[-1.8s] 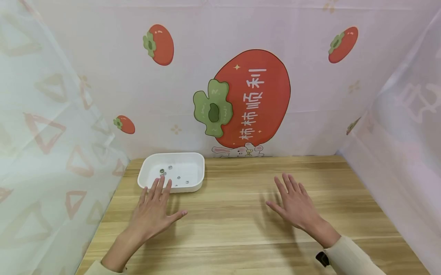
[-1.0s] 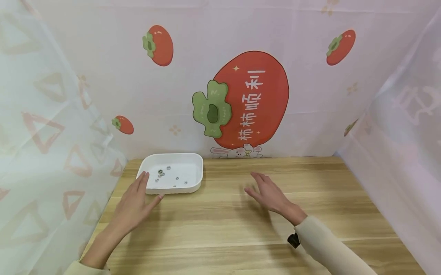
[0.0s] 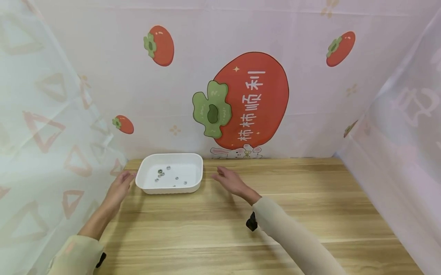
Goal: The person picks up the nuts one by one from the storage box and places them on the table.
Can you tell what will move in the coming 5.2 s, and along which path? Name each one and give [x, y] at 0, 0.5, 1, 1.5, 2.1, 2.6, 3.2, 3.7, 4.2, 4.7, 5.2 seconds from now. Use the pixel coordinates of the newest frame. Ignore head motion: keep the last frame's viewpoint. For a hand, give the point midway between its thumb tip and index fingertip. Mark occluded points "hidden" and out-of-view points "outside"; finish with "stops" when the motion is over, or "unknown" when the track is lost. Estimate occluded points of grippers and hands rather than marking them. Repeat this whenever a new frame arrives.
white plastic storage box: [170, 173] [170, 173] [170, 173] [171, 173] [170, 173] [172, 172] [181, 175] [194, 179] [207, 186] [218, 195] [224, 202]
small silver nut: [185, 183] [185, 183] [185, 183] [185, 183] [185, 183] [187, 183] [197, 184] [209, 189] [222, 198] [233, 207] [239, 214]
small silver nut: [176, 178] [176, 178] [176, 178] [176, 178] [176, 178] [178, 178] [188, 180] [200, 184] [211, 192] [222, 200] [227, 207]
left hand: [129, 173] [135, 172] [136, 172] [136, 173] [135, 174] [137, 176] [147, 178] [159, 183] [170, 190] [183, 200] [189, 207]
right hand: [211, 170] [196, 171] [193, 170] [193, 171] [194, 172] [196, 172] [207, 174] [222, 180] [235, 188] [248, 198] [253, 205]

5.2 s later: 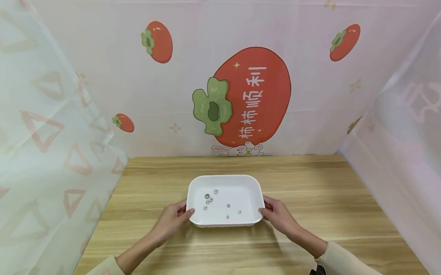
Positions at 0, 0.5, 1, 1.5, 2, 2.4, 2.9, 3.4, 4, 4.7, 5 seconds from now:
left hand: [189, 206] [191, 213] [191, 215] [190, 216] [189, 210] [190, 206] [197, 208] stops
right hand: [255, 204] [256, 210] [255, 212] [256, 213] [256, 211] [259, 205] [260, 198] [251, 198] [242, 209] [238, 217] [239, 219]

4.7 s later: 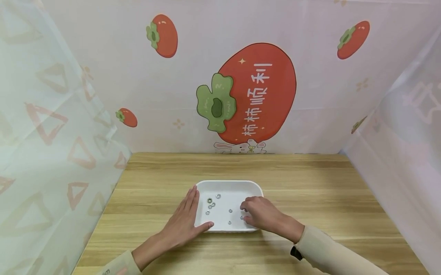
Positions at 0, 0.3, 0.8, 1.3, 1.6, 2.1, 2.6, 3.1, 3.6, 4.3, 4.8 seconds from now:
small silver nut: [242, 218] [242, 218] [242, 218] [242, 217] [242, 218] [242, 217] [242, 217] [240, 212] [240, 204] [246, 195] [255, 189]
right hand: [240, 215] [241, 216] [244, 217] [243, 218] [242, 217] [242, 218] [242, 218] [239, 215] [237, 208] [243, 197] [252, 192]

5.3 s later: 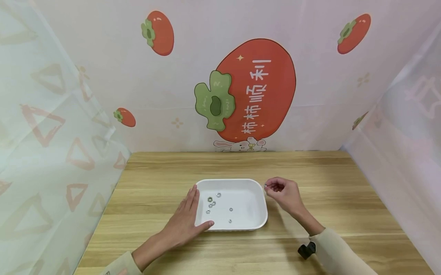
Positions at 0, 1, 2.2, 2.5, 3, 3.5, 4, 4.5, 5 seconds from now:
small silver nut: [266, 185] [290, 181] [323, 178] [331, 179] [343, 185] [346, 193] [347, 197] stops
right hand: [263, 189] [288, 184] [320, 179] [329, 181] [343, 186] [348, 194] [349, 200] stops

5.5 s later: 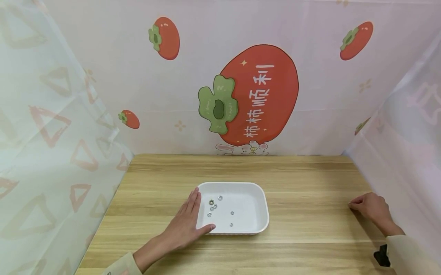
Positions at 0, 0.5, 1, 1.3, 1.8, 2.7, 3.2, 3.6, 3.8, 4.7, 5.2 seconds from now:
right hand: [350, 206] [350, 207] [352, 206] [349, 202] [330, 195] [297, 192] [284, 192] [274, 193] [268, 194] [244, 202] [237, 207]

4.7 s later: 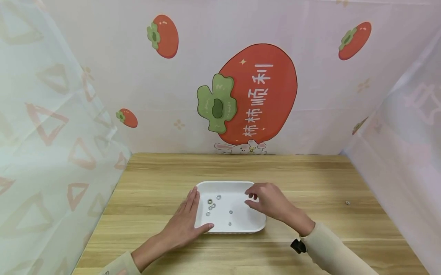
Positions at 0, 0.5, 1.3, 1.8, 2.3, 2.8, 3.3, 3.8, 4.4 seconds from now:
small silver nut: [231, 212] [231, 212] [231, 212] [231, 211] [231, 211] [232, 211] [231, 209] [230, 207] [232, 202]
right hand: [243, 201] [236, 206] [232, 213] [233, 214] [230, 213] [230, 212] [229, 211] [228, 210] [230, 205]

